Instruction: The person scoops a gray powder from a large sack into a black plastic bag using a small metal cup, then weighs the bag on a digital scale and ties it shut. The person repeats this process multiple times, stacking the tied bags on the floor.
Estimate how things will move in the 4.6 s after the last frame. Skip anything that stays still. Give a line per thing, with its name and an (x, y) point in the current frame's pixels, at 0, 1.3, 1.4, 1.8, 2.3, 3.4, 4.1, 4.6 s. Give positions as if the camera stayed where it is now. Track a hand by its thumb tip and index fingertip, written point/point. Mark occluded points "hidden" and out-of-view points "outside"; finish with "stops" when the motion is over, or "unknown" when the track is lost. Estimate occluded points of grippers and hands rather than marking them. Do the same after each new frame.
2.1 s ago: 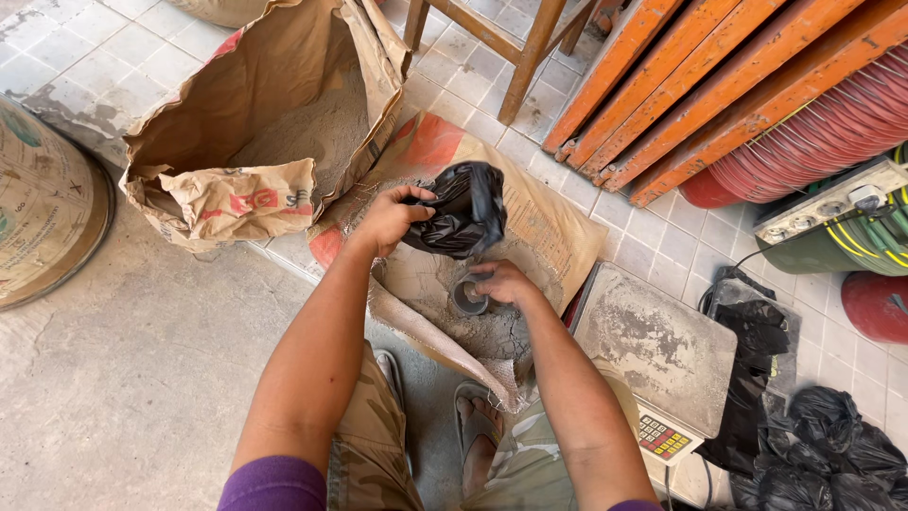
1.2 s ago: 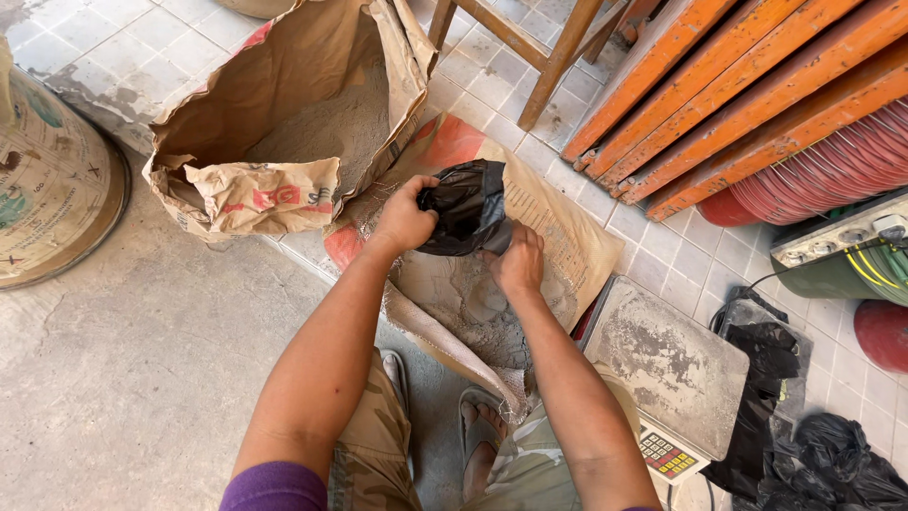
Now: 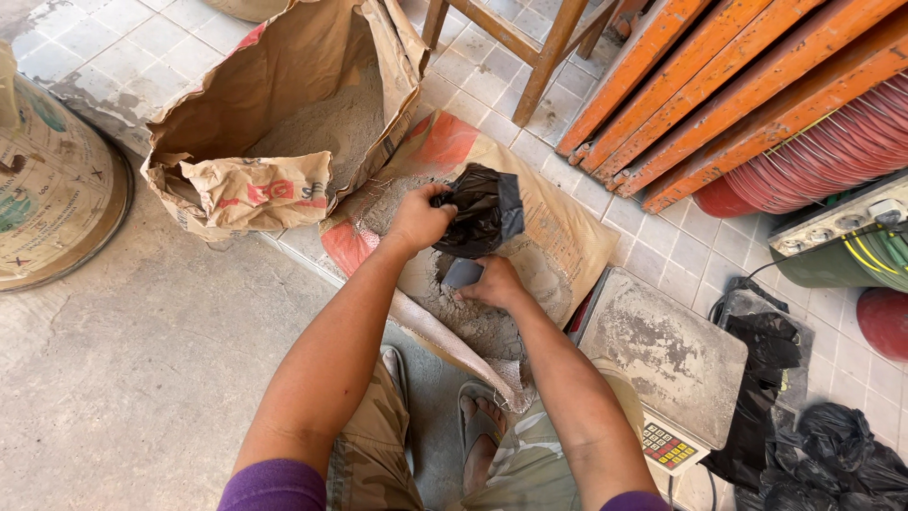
black plastic bag: (480, 210) (472, 238) (476, 246) (463, 239) (434, 230) (448, 240) stops
small gray cup: (463, 274) (516, 222) (505, 214) (473, 233) (440, 225) (536, 278) (563, 301) (541, 317)
left hand: (457, 211)/(457, 194) (467, 247)/(460, 213) (470, 251)/(463, 217) (453, 242)/(440, 209) (415, 246)/(406, 211) (426, 240)/(418, 210) (433, 241)/(425, 212) (437, 242)/(430, 212)
right hand: (455, 294)/(469, 263) (535, 209)/(533, 217) (527, 199)/(524, 212) (471, 223)/(502, 232) (432, 249)/(431, 220) (526, 298)/(552, 271) (547, 314)/(578, 301) (525, 326)/(562, 318)

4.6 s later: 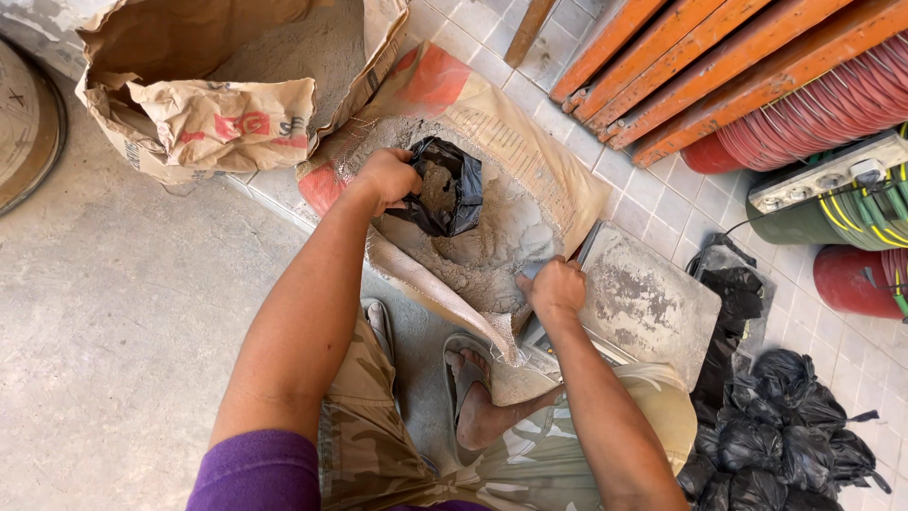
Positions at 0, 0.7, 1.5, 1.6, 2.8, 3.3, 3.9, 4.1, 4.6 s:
black plastic bag: (441, 186) (439, 189) (440, 185) (437, 184) (422, 192) (422, 194) (436, 189) (435, 191) (442, 198)
small gray cup: (532, 273) (486, 277) (468, 248) (477, 236) (452, 173) (458, 165) (509, 223) (476, 233) (469, 244)
left hand: (427, 191)/(419, 158) (424, 193)/(414, 159) (421, 186)/(406, 152) (419, 190)/(407, 153) (410, 201)/(406, 156) (410, 198)/(403, 158) (401, 176)/(398, 152) (403, 180)/(398, 155) (424, 190)/(418, 161)
right hand: (515, 282)/(553, 274) (474, 258)/(500, 263) (479, 233)/(485, 233) (490, 225)/(494, 226) (439, 189)/(478, 156) (446, 192)/(475, 159) (493, 242)/(525, 213) (458, 246)/(488, 225) (457, 254)/(470, 242)

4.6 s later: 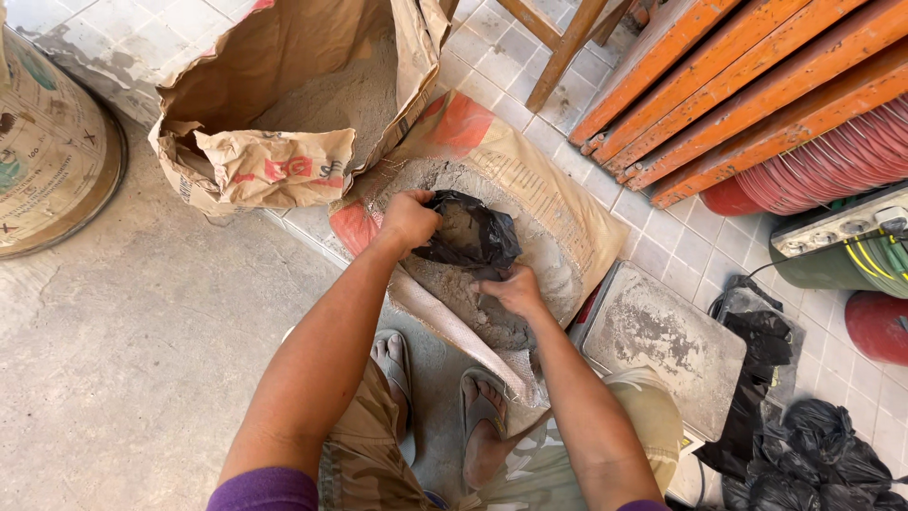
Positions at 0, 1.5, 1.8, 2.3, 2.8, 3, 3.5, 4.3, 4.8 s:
black plastic bag: (465, 234) (439, 235) (463, 235) (460, 237) (469, 227) (476, 216) (471, 219) (485, 243) (503, 236)
small gray cup: (490, 278) (470, 210) (547, 219) (506, 279) (506, 279) (506, 279) (506, 279) (526, 286) (487, 296)
left hand: (450, 227)/(445, 200) (442, 234)/(434, 198) (437, 232)/(428, 196) (431, 233)/(434, 209) (450, 188)/(445, 188) (436, 162)/(440, 167) (431, 172)/(428, 175) (474, 190)/(475, 192) (490, 191)/(491, 186)
right hand: (478, 288)/(490, 277) (463, 236)/(459, 219) (527, 232)/(569, 208) (482, 245)/(502, 239) (521, 192)/(513, 200) (545, 172)/(549, 190) (535, 247)/(539, 234) (521, 299)/(540, 279) (471, 290)/(491, 293)

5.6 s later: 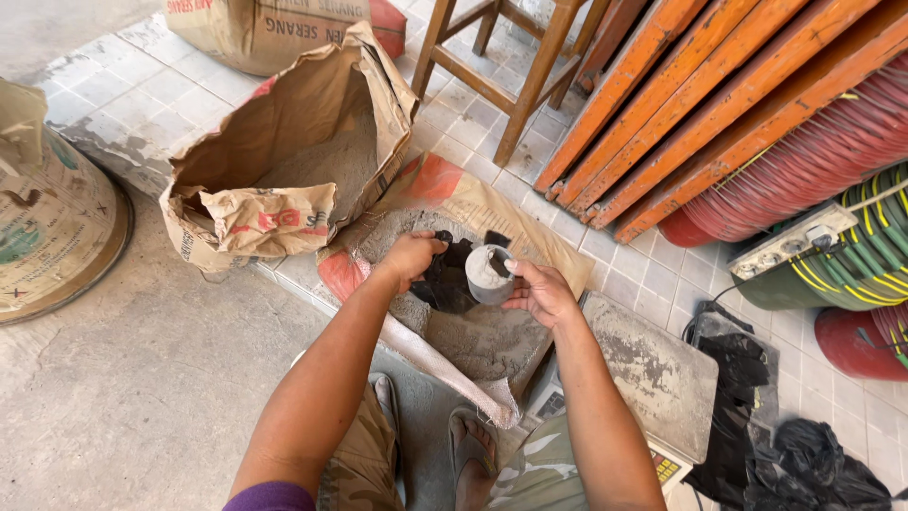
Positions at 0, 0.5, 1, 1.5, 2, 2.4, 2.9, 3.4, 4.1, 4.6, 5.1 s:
black plastic bag: (450, 274) (436, 273) (431, 273) (456, 267) (449, 276) (455, 260) (442, 270) (455, 270) (439, 270) (429, 277) (444, 269)
small gray cup: (490, 274) (451, 250) (460, 242) (504, 311) (489, 319) (489, 319) (479, 314) (445, 319) (484, 273) (454, 247) (537, 245)
left hand: (447, 243)/(436, 234) (432, 246)/(433, 232) (419, 244)/(414, 229) (433, 241)/(429, 224) (437, 272)/(435, 277) (432, 220)/(435, 228) (432, 227)/(432, 225) (450, 239)/(450, 226) (449, 252)/(448, 226) (441, 249)/(433, 222) (433, 241)/(427, 218)
right hand: (503, 265)/(502, 273) (443, 271)/(466, 233) (457, 268)/(467, 242) (490, 326)/(513, 306) (480, 264)/(478, 267) (495, 247)/(490, 251) (470, 336)/(488, 294) (424, 330)/(454, 312) (491, 268)/(505, 261) (443, 273)/(457, 232) (510, 258)/(567, 240)

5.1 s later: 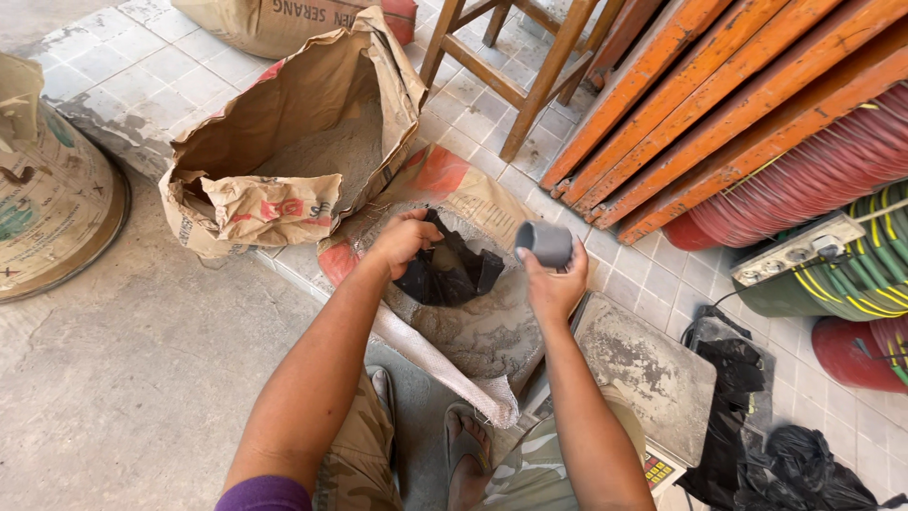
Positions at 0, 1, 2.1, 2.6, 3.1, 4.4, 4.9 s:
black plastic bag: (448, 265) (457, 250) (705, 374) (686, 380) (694, 381) (608, 320) (477, 266)
small gray cup: (543, 244) (472, 322) stops
left hand: (439, 237)/(433, 213) (442, 220)/(436, 198) (703, 330)/(703, 327) (694, 358)/(670, 328) (700, 365)/(677, 334) (615, 259)/(607, 265) (454, 224)/(449, 227)
right hand: (517, 258)/(575, 241) (492, 235)/(488, 237) (747, 376)/(750, 376) (722, 386)/(735, 390) (716, 383)/(737, 384) (678, 304)/(676, 307) (529, 249)/(531, 255)

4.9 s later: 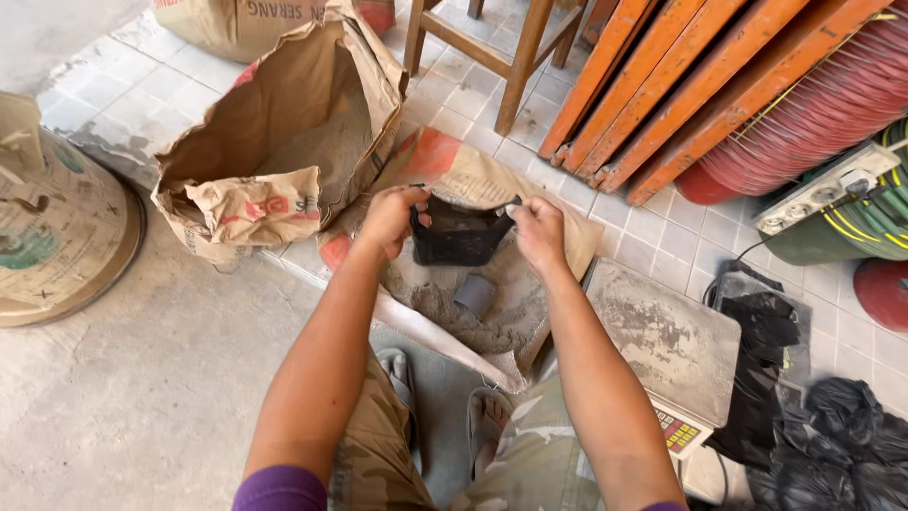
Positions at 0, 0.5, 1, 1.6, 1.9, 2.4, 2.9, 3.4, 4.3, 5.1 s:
black plastic bag: (460, 231) (447, 234) (451, 234) (452, 237) (458, 239) (448, 243) (441, 242) (458, 241) (587, 254) (698, 350)
small gray cup: (474, 294) (469, 292) (497, 307) (471, 312) (478, 291) (486, 204) (479, 198) (493, 301) (500, 306) (500, 306)
left hand: (429, 190)/(426, 194) (433, 189)/(428, 179) (442, 193)/(437, 181) (445, 207)/(443, 188) (449, 210)/(451, 198) (446, 195)/(449, 197) (426, 179)/(433, 189) (434, 176)/(443, 186) (587, 170)/(597, 178) (711, 319)/(701, 309)
right hand: (513, 209)/(516, 215) (458, 315)/(480, 278) (487, 313)/(505, 309) (452, 301)/(480, 303) (471, 278)/(489, 282) (464, 220)/(508, 185) (463, 225)/(483, 195) (483, 295)/(515, 253) (651, 238)/(677, 236) (747, 347)/(774, 347)

